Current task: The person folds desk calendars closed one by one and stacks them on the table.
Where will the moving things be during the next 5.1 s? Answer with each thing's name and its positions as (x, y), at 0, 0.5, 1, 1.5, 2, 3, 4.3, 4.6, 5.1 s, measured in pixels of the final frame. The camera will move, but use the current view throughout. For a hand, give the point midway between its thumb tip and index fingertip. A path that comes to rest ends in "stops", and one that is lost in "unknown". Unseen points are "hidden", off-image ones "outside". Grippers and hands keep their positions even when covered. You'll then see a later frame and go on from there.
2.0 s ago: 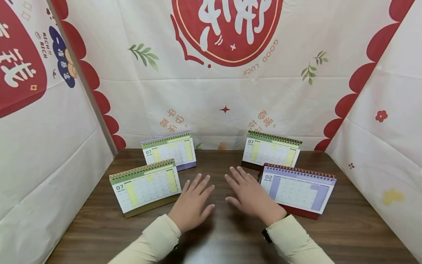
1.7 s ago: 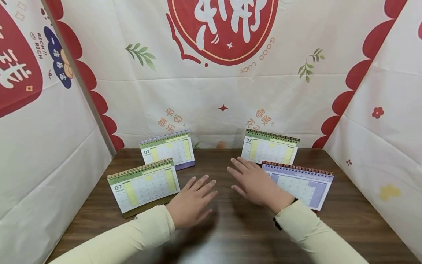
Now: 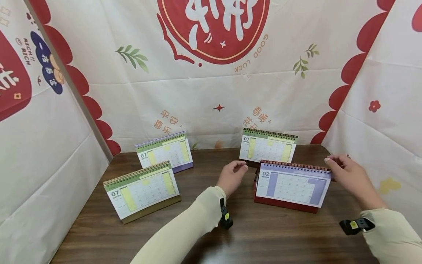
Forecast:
left hand: (254, 164) (264, 174) (267, 177) (266, 183) (266, 184) (267, 191) (272, 202) (272, 202) (268, 200)
right hand: (332, 160) (336, 165) (330, 166) (330, 171) (329, 177) (325, 176) (318, 170) stops

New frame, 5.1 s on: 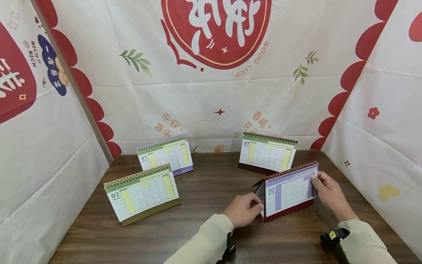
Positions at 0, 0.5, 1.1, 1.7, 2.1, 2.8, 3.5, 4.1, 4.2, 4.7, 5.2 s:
left hand: (267, 204) (258, 191) (264, 183) (271, 180) (273, 179) (270, 174) (269, 171) (274, 172) stops

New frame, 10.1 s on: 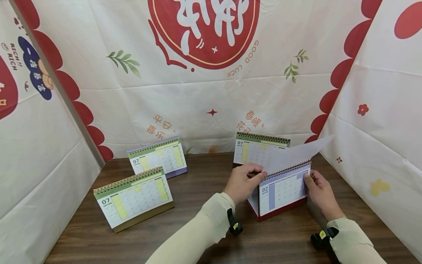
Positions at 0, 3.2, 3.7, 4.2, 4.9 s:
red 2027 desk calendar: (283, 186) (292, 194) (292, 193) (285, 190) (284, 191)

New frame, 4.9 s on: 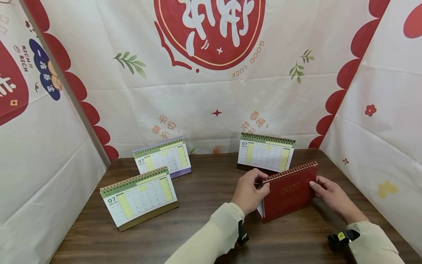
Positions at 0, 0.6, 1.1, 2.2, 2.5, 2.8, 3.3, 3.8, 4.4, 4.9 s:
red 2027 desk calendar: (289, 192) (289, 191) (289, 192) (268, 186) (257, 185) (248, 183) (239, 182) (235, 179) (233, 184) (231, 188)
left hand: (275, 181) (275, 181) (274, 182) (246, 171) (230, 164) (221, 161) (212, 156) (220, 177) (216, 178) (215, 185)
right hand: (315, 181) (316, 181) (316, 182) (304, 172) (287, 181) (276, 180) (268, 180) (264, 175) (263, 177) (259, 180)

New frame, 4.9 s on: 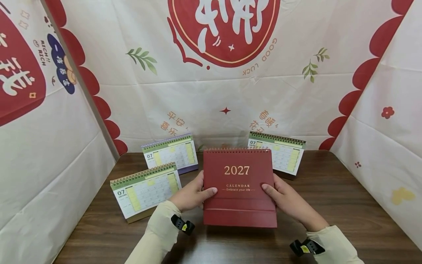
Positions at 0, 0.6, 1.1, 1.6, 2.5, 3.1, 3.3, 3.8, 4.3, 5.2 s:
red 2027 desk calendar: (239, 187) (236, 194) (235, 198) (234, 199) (234, 202) stops
left hand: (222, 184) (222, 191) (222, 196) (224, 200) (218, 203) stops
right hand: (267, 180) (262, 188) (259, 193) (258, 196) (261, 201) stops

